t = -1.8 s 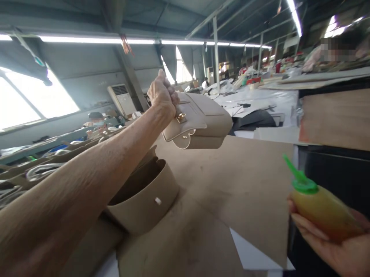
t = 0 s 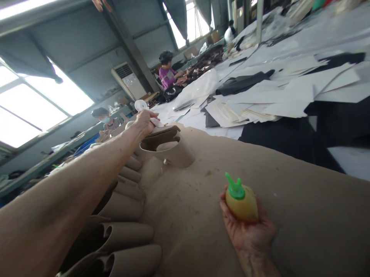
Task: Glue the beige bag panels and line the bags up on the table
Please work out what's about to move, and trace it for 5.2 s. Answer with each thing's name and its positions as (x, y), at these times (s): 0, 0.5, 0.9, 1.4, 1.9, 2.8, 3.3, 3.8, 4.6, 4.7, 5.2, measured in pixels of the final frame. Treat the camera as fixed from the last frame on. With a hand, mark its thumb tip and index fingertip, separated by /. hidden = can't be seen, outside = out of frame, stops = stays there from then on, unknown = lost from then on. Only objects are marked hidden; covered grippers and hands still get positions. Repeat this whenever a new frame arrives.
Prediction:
beige leather handbag: (169, 150) (170, 146) (169, 147) (165, 148) (161, 138) (171, 134) (168, 133) stops
glue bottle with green nozzle: (241, 203) (240, 204) (239, 202) (237, 202) (235, 202) (235, 202) (235, 201) (235, 201) (232, 199) (234, 200) (232, 202)
right hand: (252, 197)/(240, 187) (251, 197)/(240, 188) (249, 197)/(243, 189) (248, 196)/(241, 189) (247, 198)/(241, 190) (246, 199)/(240, 190) (247, 198)/(237, 189) (247, 197)/(237, 189) (246, 192)/(232, 187) (246, 192)/(232, 187) (243, 195)/(232, 188)

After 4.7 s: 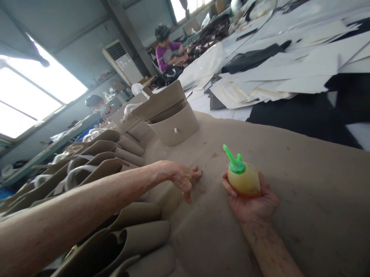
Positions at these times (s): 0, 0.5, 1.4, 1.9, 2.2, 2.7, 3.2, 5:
beige leather handbag: (170, 115) (170, 115) (170, 115) (170, 115) (171, 118) (162, 64) (170, 88) hidden
glue bottle with green nozzle: (243, 178) (241, 181) (218, 119) (219, 120) (219, 119) (221, 120) (221, 121) (218, 122)
left hand: (191, 206)/(201, 169) (188, 207)/(201, 169) (189, 193)/(205, 170) (155, 106)/(149, 97) (153, 108)/(148, 107) (144, 72)/(138, 72) (151, 85)/(147, 87) unknown
right hand: (257, 171)/(242, 166) (254, 173)/(241, 168) (229, 109)/(219, 110) (230, 112)/(219, 112) (229, 111)/(220, 112) (233, 112)/(222, 113) (232, 113)/(222, 114) (229, 113)/(219, 115)

